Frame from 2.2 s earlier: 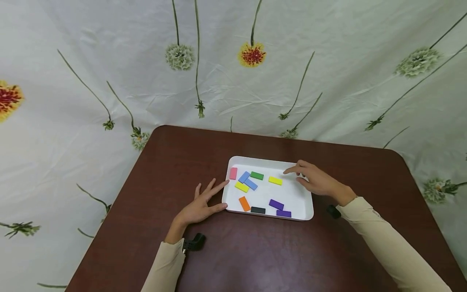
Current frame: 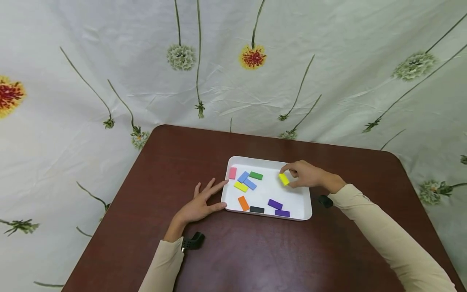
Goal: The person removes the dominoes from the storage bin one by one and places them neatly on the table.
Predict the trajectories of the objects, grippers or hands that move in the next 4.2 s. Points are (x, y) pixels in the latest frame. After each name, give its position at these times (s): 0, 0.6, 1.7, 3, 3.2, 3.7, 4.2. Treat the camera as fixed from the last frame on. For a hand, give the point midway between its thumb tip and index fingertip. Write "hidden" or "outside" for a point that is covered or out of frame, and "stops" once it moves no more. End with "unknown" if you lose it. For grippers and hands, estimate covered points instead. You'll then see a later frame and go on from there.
yellow domino: (284, 178) (303, 172) (323, 179) (322, 181) stops
right hand: (275, 180) (293, 174) (313, 179) (311, 181) (309, 179) (295, 171) (269, 177)

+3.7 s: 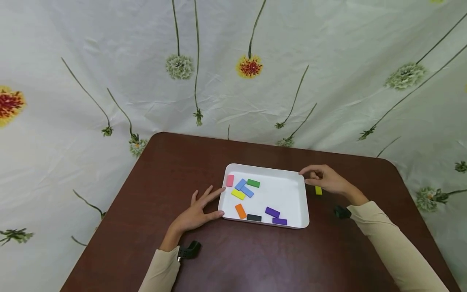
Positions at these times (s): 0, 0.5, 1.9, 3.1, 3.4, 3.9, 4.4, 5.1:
green domino: (253, 183) (253, 183) (253, 184) (275, 181) (290, 177) (313, 180) (327, 184) (329, 189)
right hand: (293, 178) (266, 184) (244, 184) (267, 183) (282, 178) (304, 181) (318, 185) (319, 189)

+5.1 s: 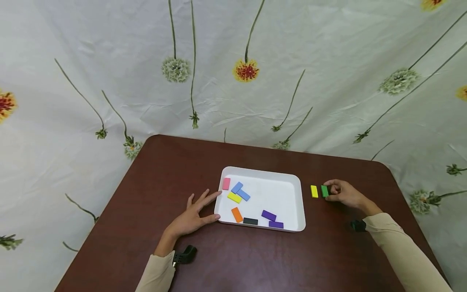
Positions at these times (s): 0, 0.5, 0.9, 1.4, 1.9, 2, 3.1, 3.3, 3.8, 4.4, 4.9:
right hand: (315, 191) (314, 192) (314, 192) (314, 186) (296, 181) (291, 181) (264, 208) (263, 212) (260, 215) (260, 215) (261, 210)

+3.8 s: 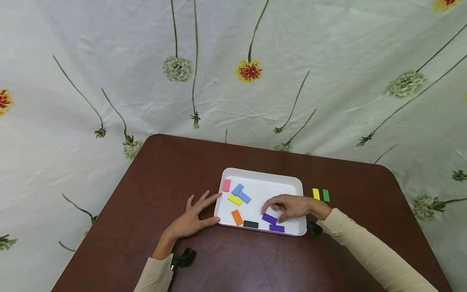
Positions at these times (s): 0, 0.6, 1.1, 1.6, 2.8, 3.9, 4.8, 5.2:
purple domino: (269, 219) (271, 218) (270, 213) (289, 199) (336, 196) stops
right hand: (261, 218) (261, 218) (262, 213) (280, 200) (326, 197) (327, 198) (324, 195) (303, 193)

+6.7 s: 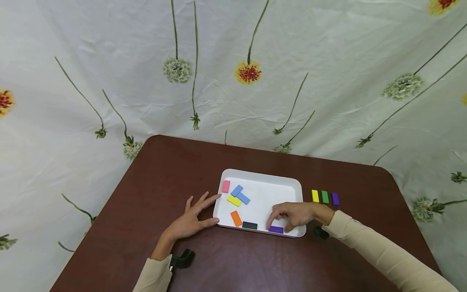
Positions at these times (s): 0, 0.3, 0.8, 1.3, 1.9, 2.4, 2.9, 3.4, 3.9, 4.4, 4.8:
purple domino: (276, 230) (276, 227) (275, 224) (280, 211) (309, 197) (336, 199) (346, 200) stops
right hand: (268, 230) (267, 228) (267, 225) (271, 212) (300, 198) (326, 200) (337, 200) (336, 200) (336, 199) (329, 194) (305, 191)

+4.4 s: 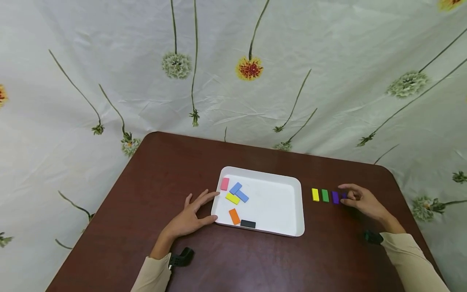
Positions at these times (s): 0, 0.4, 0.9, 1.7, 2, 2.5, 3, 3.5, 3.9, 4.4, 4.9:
light blue domino: (242, 196) (242, 196) (242, 196) (242, 196) (243, 196) (244, 198) (245, 199) (254, 190) (271, 185) (301, 180) (331, 188)
right hand: (329, 193) (306, 189) (275, 193) (238, 193) (235, 195) (235, 199) (237, 199) (245, 192) (262, 186) (291, 181) (319, 189)

